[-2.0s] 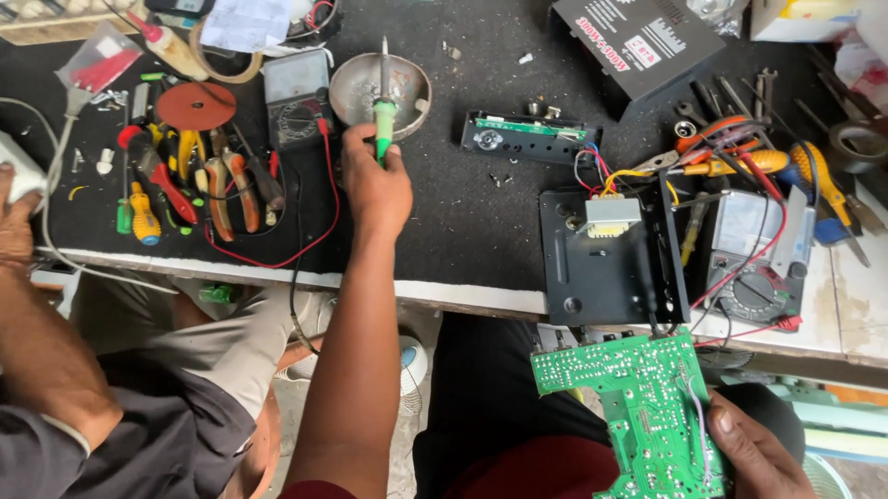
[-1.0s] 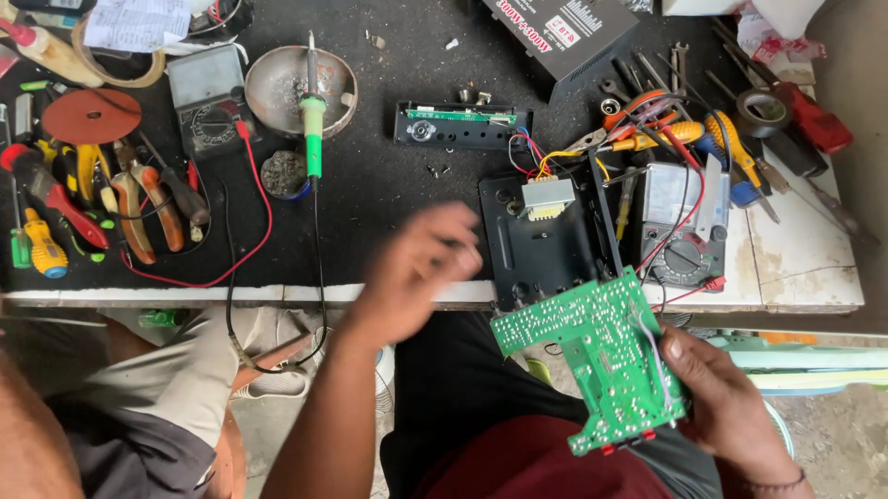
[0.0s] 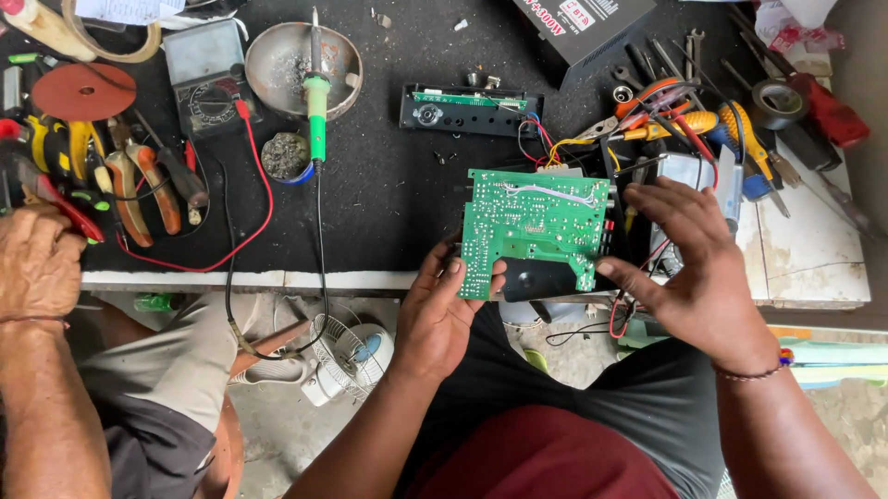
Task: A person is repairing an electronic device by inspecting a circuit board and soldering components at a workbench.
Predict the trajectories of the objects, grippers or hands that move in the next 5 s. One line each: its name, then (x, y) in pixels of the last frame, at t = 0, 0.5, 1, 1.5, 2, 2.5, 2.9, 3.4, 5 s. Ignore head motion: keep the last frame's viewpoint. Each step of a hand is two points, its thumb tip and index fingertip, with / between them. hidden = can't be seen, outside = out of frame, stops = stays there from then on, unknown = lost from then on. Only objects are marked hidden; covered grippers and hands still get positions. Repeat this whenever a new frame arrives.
green-handled soldering iron: (316, 87) (316, 87) (316, 87) (316, 87) (316, 87) (316, 86) (356, 90) (549, 214) (613, 202)
left hand: (458, 265)/(468, 240) (478, 277)/(483, 246) (484, 266)/(483, 240) (476, 252)/(478, 236) (465, 243)/(472, 224) (344, 131)/(304, 121) (368, 146)/(344, 134) (536, 288)/(516, 272) (29, 132)/outside
right hand: (603, 270)/(627, 199) (593, 275)/(626, 200) (597, 263)/(625, 197) (596, 261)/(621, 201) (612, 267)/(639, 207) (687, 289)/(727, 241) (675, 289)/(713, 239) (565, 289)/(572, 228) (560, 280)/(598, 248)

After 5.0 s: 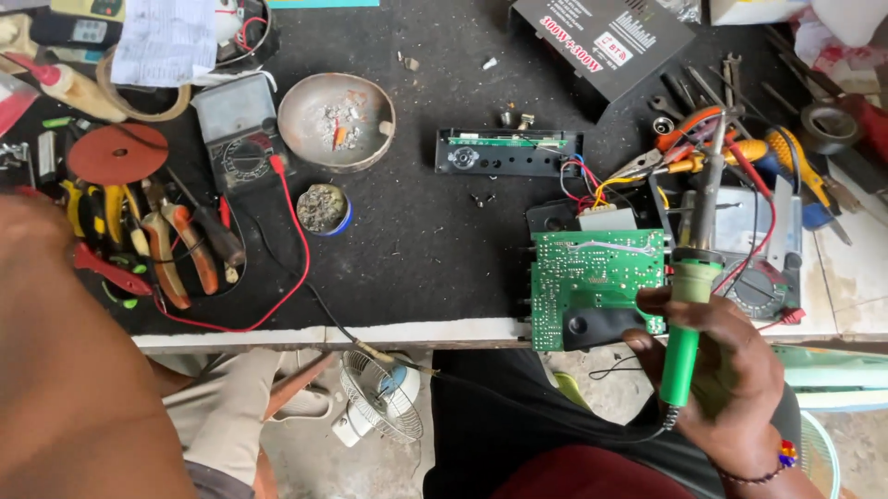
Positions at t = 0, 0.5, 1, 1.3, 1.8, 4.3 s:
green-handled soldering iron: (695, 270) (684, 289) (717, 320) (711, 324) (749, 290) (653, 381)
red solder wire spool: hidden (344, 221) (609, 330) (607, 352) (616, 335) (513, 211)
left hand: (54, 193)/(22, 204) (329, 223)/(295, 203) (620, 353)/(614, 309) (628, 378)/(607, 339) (649, 341)/(661, 326) (530, 223)/(530, 221)
right hand: (631, 345)/(677, 316) (666, 358)/(668, 352) (641, 387)/(693, 383) (653, 385)/(689, 390) (682, 376)/(707, 367) (659, 437)/(654, 415)

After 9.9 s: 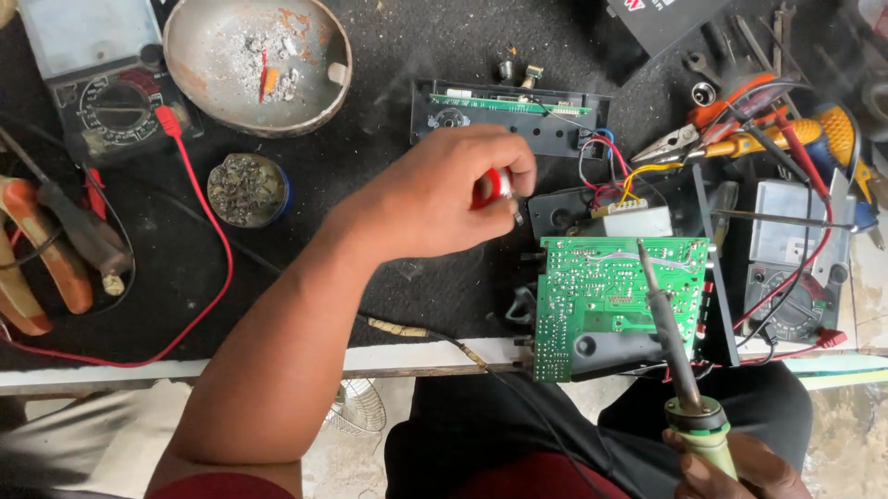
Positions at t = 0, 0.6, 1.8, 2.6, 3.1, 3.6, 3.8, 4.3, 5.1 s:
green-handled soldering iron: (698, 423) (733, 419) (669, 225) (697, 254) (732, 323) (793, 344) (824, 307) (706, 247) (726, 222)
green circuit board: (620, 297) (620, 297) (605, 293) (614, 295) (619, 298) (613, 294) (597, 280) (526, 289) (552, 261)
red solder wire spool: (493, 187) (459, 196) (450, 190) stops
left hand: (503, 208)/(514, 197) (488, 223)/(493, 196) (581, 263)/(588, 212) (548, 259)/(573, 223) (560, 273)/(582, 243) (563, 257)/(583, 242) (553, 229)/(570, 221) (553, 234)/(569, 230) (548, 191)/(572, 156)
right hand: (693, 463)/(665, 435) (713, 469)/(688, 430) (621, 274)/(647, 259) (658, 307)/(680, 293) (702, 409)/(697, 375) (715, 384)/(747, 390) (707, 362)/(766, 354) (617, 327)/(669, 299) (633, 292)/(710, 277)

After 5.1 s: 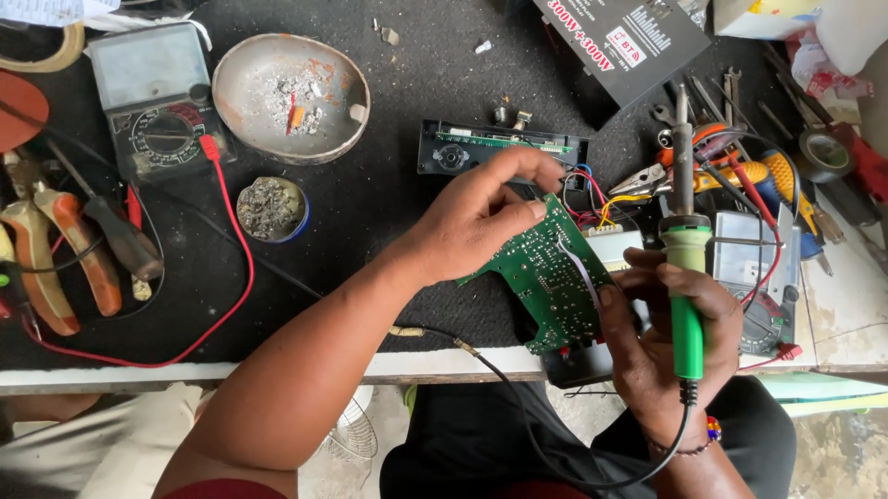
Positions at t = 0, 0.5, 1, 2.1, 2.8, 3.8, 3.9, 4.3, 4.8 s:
green-handled soldering iron: (685, 236) (697, 235) (708, 193) (662, 190) (666, 185) (646, 165) (635, 169) (627, 169) (628, 166)
green circuit board: (542, 272) (555, 267) (579, 258) (561, 251) (563, 255) (565, 261) stops
left hand: (539, 209)/(558, 180) (543, 221)/(577, 181) (559, 224)/(569, 168) (568, 233)/(544, 192) (570, 234)/(544, 192) (571, 239)/(545, 194) (572, 239)/(547, 194) (569, 241)/(546, 192) (568, 235)/(559, 183)
right hand: (613, 298)/(674, 280) (620, 295)/(682, 284) (608, 259)/(669, 235) (588, 253)/(624, 231) (600, 249)/(640, 224) (593, 244)/(618, 216) (593, 245)/(608, 218) (590, 243)/(597, 218) (591, 244)/(611, 213)

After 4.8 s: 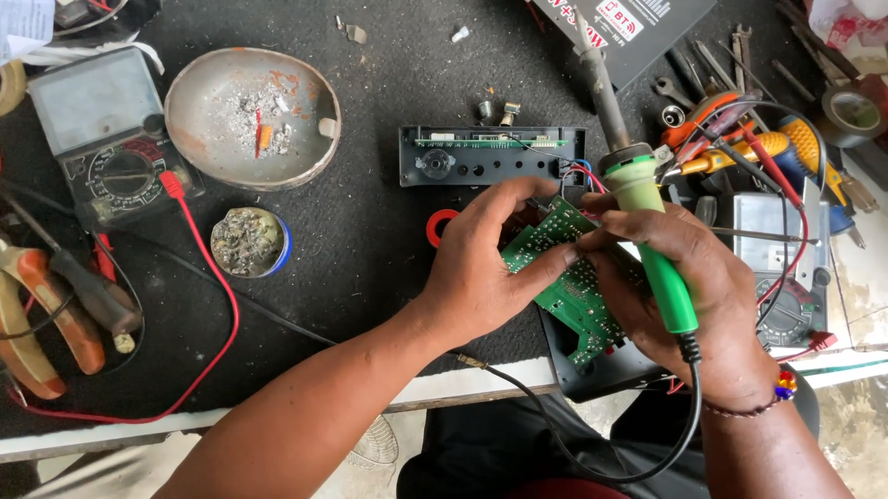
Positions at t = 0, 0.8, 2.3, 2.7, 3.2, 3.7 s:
green-handled soldering iron: (630, 172) (651, 171) (664, 187) (649, 200) (640, 199) (773, 261)
green circuit board: (570, 280) (576, 282) (580, 283) (578, 283) (577, 284) (595, 279)
left hand: (568, 249)/(554, 191) (577, 256)/(576, 245) stops
right hand: (595, 259)/(614, 228) (596, 254)/(641, 224) (616, 265)/(633, 243) (619, 264)/(627, 258) (613, 265)/(616, 253) (731, 353)/(748, 320)

